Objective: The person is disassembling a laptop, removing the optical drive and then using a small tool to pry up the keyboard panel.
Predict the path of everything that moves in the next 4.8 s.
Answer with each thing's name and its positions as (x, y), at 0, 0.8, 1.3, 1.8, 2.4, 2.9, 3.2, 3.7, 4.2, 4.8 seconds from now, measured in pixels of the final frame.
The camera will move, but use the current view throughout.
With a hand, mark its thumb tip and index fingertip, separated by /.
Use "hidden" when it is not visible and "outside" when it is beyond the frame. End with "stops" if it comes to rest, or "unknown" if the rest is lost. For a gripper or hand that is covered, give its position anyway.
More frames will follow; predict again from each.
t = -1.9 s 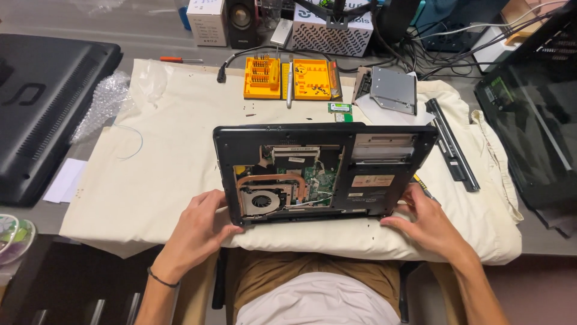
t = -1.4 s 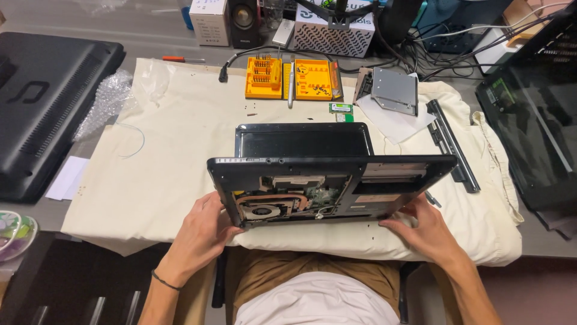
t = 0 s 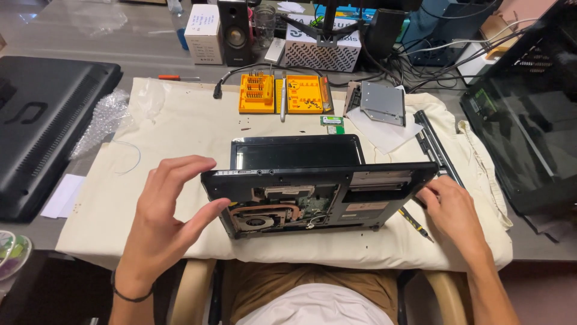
black laptop: (316, 190) (293, 181) (289, 178) (292, 179) (294, 179) (295, 179) (293, 181) (291, 181) (293, 181) (315, 187)
yellow and black metal pry tool: hidden (368, 133) (358, 137) (330, 132) (310, 121) (287, 129) (268, 127) (247, 126) (290, 82) (416, 215)
left hand: (226, 203)/(211, 166) (220, 187)/(212, 172) (218, 185)/(207, 176) (220, 183)/(208, 172) (221, 185)/(209, 173) (220, 186)/(208, 172) (220, 186)/(208, 171) (218, 186)/(209, 175) (224, 182)/(214, 179) (220, 183)/(233, 213)
right hand: (426, 191)/(422, 198) (334, 151)/(328, 149) (324, 157)/(326, 151) (295, 154)/(303, 150) (283, 144)/(290, 144) (254, 155)/(261, 153) (236, 154)/(242, 153) (214, 155)/(221, 156) (263, 104)/(267, 114) (413, 184)/(399, 185)

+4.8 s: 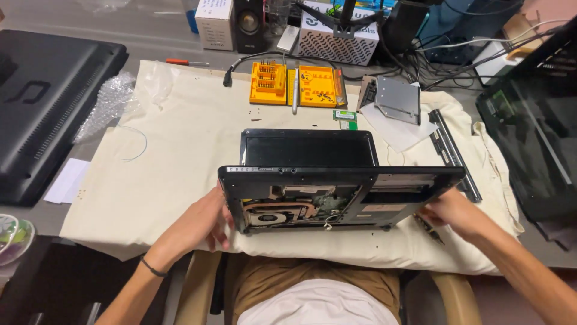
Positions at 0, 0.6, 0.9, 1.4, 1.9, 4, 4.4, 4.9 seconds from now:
black laptop: (325, 185) (326, 194) (324, 199) (323, 217) (322, 219) (325, 217) (319, 181) (305, 159)
yellow and black metal pry tool: (426, 219) (431, 248) (436, 263) (414, 221) (409, 222) hidden (400, 182) (376, 162)
left hand: (231, 177)/(241, 208) (231, 242)/(253, 215) (241, 203)/(241, 196) (240, 226)/(237, 196) (236, 242)/(232, 202) (228, 243)/(233, 200) (205, 189)/(225, 150) (217, 157)/(222, 130)
right hand: (424, 188)/(410, 188) (405, 223)/(384, 229) (405, 214)/(389, 215) (407, 222)/(392, 211) (349, 260)/(335, 236) unknown

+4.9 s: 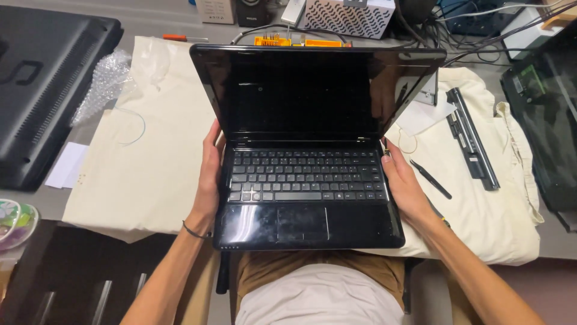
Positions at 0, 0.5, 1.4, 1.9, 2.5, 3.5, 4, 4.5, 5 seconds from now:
yellow and black metal pry tool: (386, 149) (383, 150) (403, 143) (399, 136) (396, 128) (400, 143) (396, 140) (390, 147) (379, 151)
left hand: (212, 147)/(219, 117) (231, 154)/(217, 124) (211, 130)/(230, 125) (216, 120)/(232, 128) (221, 108)/(234, 133) (215, 118)/(224, 131) (223, 136)/(221, 125) (228, 147)/(223, 133) (229, 147)/(225, 136)
right hand: (384, 155)/(379, 136) (380, 153)/(380, 137) (394, 134)/(379, 140) (394, 127)/(380, 140) (392, 119)/(381, 136) (383, 143)/(379, 140) (383, 143)/(376, 140) (373, 148)/(364, 146) (363, 152)/(355, 151)

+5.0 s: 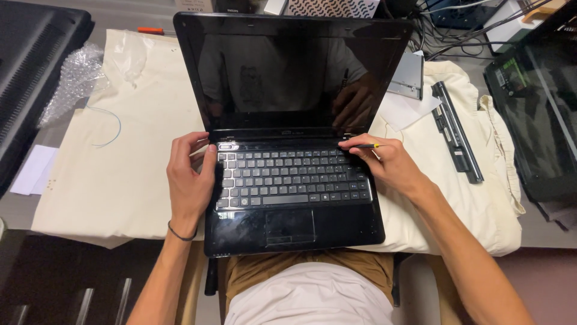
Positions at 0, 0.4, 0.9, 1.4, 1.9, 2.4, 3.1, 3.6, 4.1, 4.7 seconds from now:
yellow and black metal pry tool: (366, 146) (366, 126) (370, 123) (377, 179) (341, 222) (340, 213) (353, 206) (339, 208) (334, 210) (336, 248)
left hand: (211, 147)/(206, 135) (211, 147)/(205, 136) (210, 148)/(206, 138) (233, 180)/(233, 177) (254, 214)/(249, 215) stops
right hand: (350, 148)/(342, 147) (351, 133)/(343, 137) (355, 131)/(347, 134) (371, 181)/(363, 183) (346, 222)/(338, 209) (342, 219)/(339, 204) (340, 210)/(338, 208) (327, 212)/(321, 206) (322, 215)/(313, 207) (319, 233)/(311, 221)

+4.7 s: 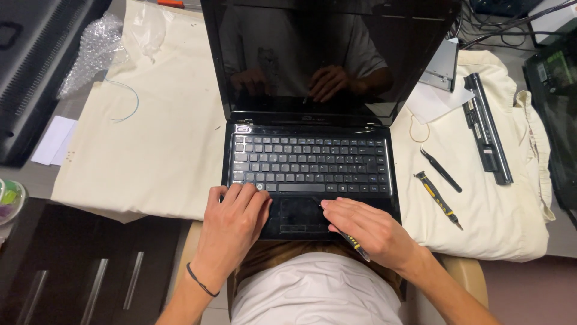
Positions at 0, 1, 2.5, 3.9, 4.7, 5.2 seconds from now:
yellow and black metal pry tool: (350, 240) (362, 198) (368, 228) (418, 159) (404, 133) (391, 136)
left hand: (267, 197)/(263, 200) (267, 197)/(263, 199) (269, 198)/(265, 199) (268, 180)/(263, 177) (293, 149)/(290, 139) (296, 147)/(290, 135)
right hand: (332, 224)/(325, 211) (351, 203)/(342, 194) (352, 218)/(347, 209) (407, 175)/(421, 130) (387, 136)/(388, 132) (380, 136)/(375, 135)

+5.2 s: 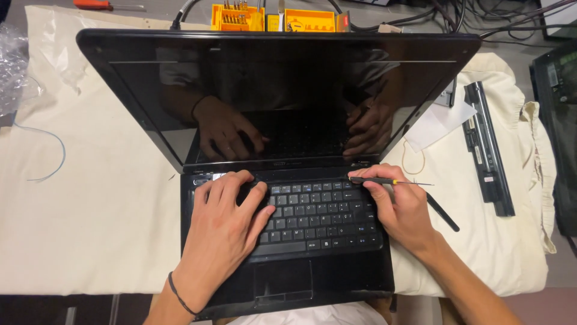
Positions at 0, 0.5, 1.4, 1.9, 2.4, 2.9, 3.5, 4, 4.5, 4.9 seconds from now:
yellow and black metal pry tool: (383, 181) (379, 177) (381, 162) (386, 186) (383, 172) (407, 164) (419, 171) (406, 171) (400, 182) (400, 182)
left hand: (269, 204)/(261, 190) (273, 207)/(262, 190) (274, 207)/(262, 188) (274, 208)/(262, 189) (274, 208)/(262, 189) (270, 210)/(261, 190) (226, 213)/(223, 194) (230, 240)/(229, 230) (231, 261)/(225, 242) (224, 280)/(192, 229)
right hand: (370, 181)/(364, 177) (366, 177)/(371, 192) (368, 165)/(363, 168) (372, 185)/(364, 177) (369, 177)/(365, 176) (394, 166)/(384, 167) (403, 177)/(425, 202) (405, 180)/(415, 184) (393, 238)/(394, 218) (364, 296)/(392, 233)

